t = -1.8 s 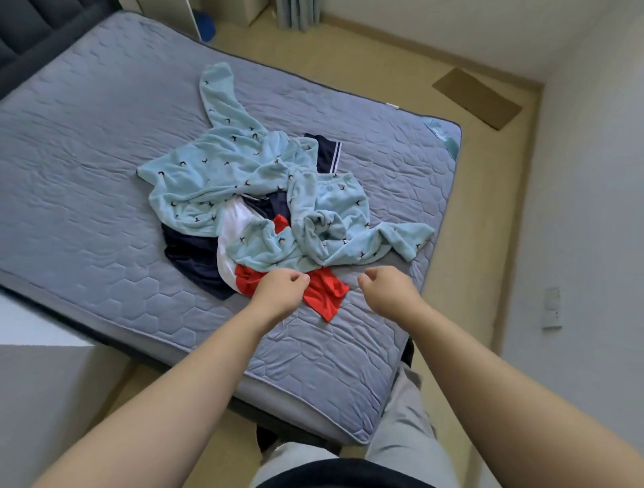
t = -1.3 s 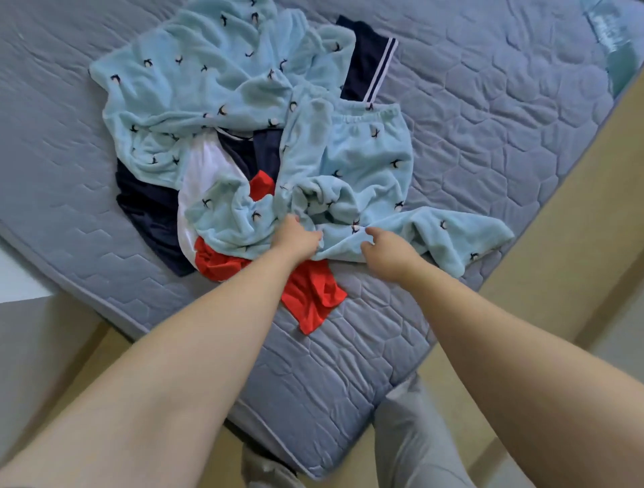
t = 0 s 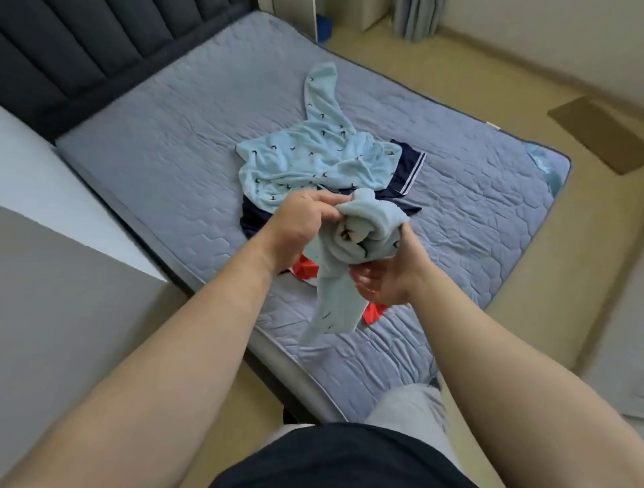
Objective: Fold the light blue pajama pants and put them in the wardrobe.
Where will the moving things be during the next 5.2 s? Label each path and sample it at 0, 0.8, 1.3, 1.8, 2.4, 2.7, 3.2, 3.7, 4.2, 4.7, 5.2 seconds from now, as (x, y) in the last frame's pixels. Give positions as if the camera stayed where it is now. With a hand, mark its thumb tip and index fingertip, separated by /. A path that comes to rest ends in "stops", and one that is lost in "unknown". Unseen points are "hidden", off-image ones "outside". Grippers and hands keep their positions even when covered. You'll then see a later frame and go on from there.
light blue pajama pants: (352, 247) (243, 255) (241, 254) (189, 240) (175, 277) (193, 291) (212, 329) (240, 321) (281, 281) (340, 176) (503, 152)
left hand: (337, 221)/(360, 204) (166, 272)/(183, 285) (106, 171)/(132, 156) (8, 170)/(8, 100) outside outside (100, 312)/(117, 279) (160, 291)/(150, 271) (213, 230)/(209, 206) outside outside
right hand: (405, 215)/(357, 260) (193, 212)/(187, 204) (224, 279)/(224, 249) (152, 242)/(112, 183) (165, 227)/(140, 207) (230, 200)/(203, 203) (135, 306)/(68, 367) (189, 289)/(171, 318) (311, 203)/(301, 227) outside outside

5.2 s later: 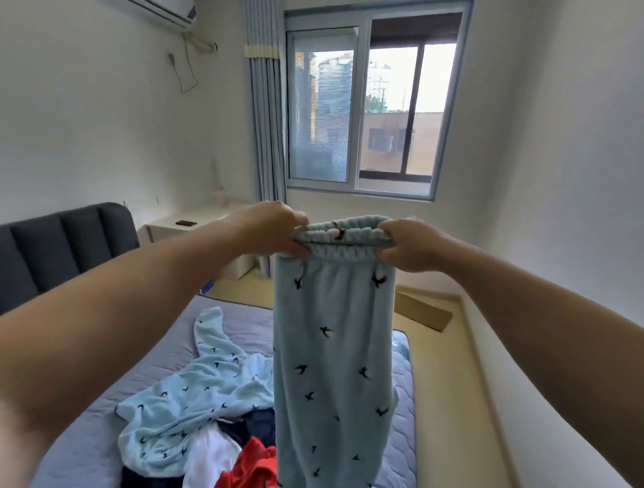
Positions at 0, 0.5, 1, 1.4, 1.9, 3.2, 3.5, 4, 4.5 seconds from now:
light blue pajama pants: (334, 352) (390, 343) (411, 343) (401, 339) (396, 320) (352, 438) outside outside outside
left hand: (307, 256)/(297, 233) (352, 223)/(358, 219) (367, 225)/(370, 228) (383, 242)/(385, 239) (372, 267)/(375, 263) (311, 482)/(318, 457) outside outside outside
right hand: (380, 251)/(384, 248) (433, 235)/(420, 216) (449, 236)/(431, 218) (449, 254)/(441, 247) (427, 263)/(419, 261) outside/(377, 470) outside outside outside

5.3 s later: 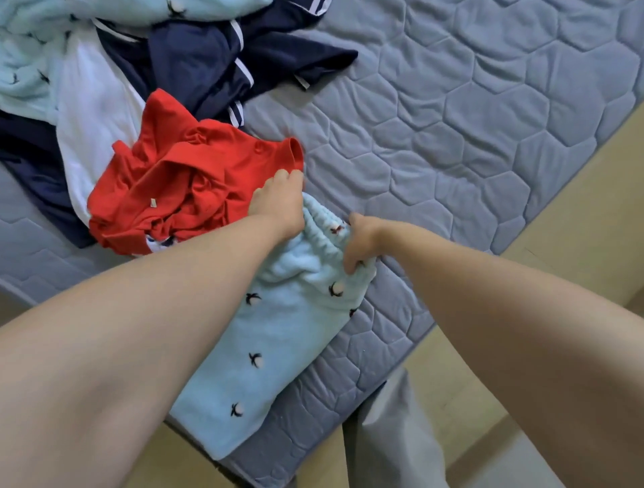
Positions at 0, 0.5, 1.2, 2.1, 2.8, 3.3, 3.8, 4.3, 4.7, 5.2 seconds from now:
light blue pajama pants: (277, 322) (251, 319) (161, 384) (172, 388) (149, 418) outside hidden hidden hidden hidden
left hand: (293, 206)/(297, 185) (292, 312)/(248, 250) (138, 400)/(169, 383) (159, 369)/(152, 372) (133, 406)/(146, 398) outside unknown
right hand: (342, 272)/(351, 238) (286, 258)/(293, 237) (114, 428)/(130, 357) (186, 424)/(194, 461) (172, 446)/(190, 441) outside unknown

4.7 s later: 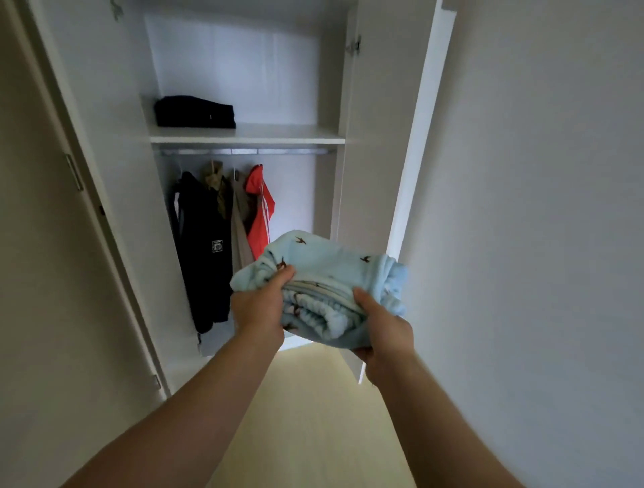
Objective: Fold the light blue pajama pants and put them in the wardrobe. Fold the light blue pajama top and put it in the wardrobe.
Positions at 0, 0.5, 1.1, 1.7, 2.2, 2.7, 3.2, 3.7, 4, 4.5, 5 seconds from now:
light blue pajama pants: (322, 288) (296, 164) (285, 95) (278, 113) (274, 113) (268, 113) (261, 110) (260, 110) (264, 106) (264, 106) hidden
left hand: (295, 267)/(273, 278) (276, 145)/(256, 159) (269, 80)/(257, 88) (263, 105)/(255, 113) (283, 133)/(282, 112) (255, 129)/(260, 110) (253, 125)/(254, 112) (253, 125)/(255, 110) (269, 111)/(268, 107) (315, 123)/(317, 123) (355, 184)/(361, 187)
right hand: (350, 289)/(362, 302) (314, 164)/(320, 172) (297, 97)/(301, 103) (275, 107)/(274, 123) (295, 118)/(290, 99) (281, 129)/(277, 115) (271, 121)/(269, 114) (274, 125)/(271, 109) (288, 107)/(290, 103) (325, 117)/(327, 124) (362, 184)/(357, 196)

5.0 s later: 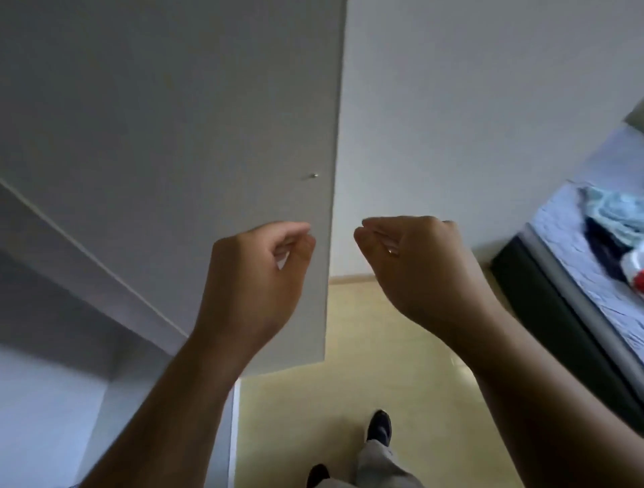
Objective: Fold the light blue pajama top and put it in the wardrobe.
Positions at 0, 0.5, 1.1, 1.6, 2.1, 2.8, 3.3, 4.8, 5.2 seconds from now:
light blue pajama top: (616, 211) (616, 211) (616, 211) (616, 211) (616, 211) (616, 211) (616, 211) outside outside
left hand: (310, 237)/(307, 226) outside outside outside outside outside (626, 238)/(635, 242) outside outside
right hand: (362, 225)/(386, 261) outside outside outside outside outside outside outside outside

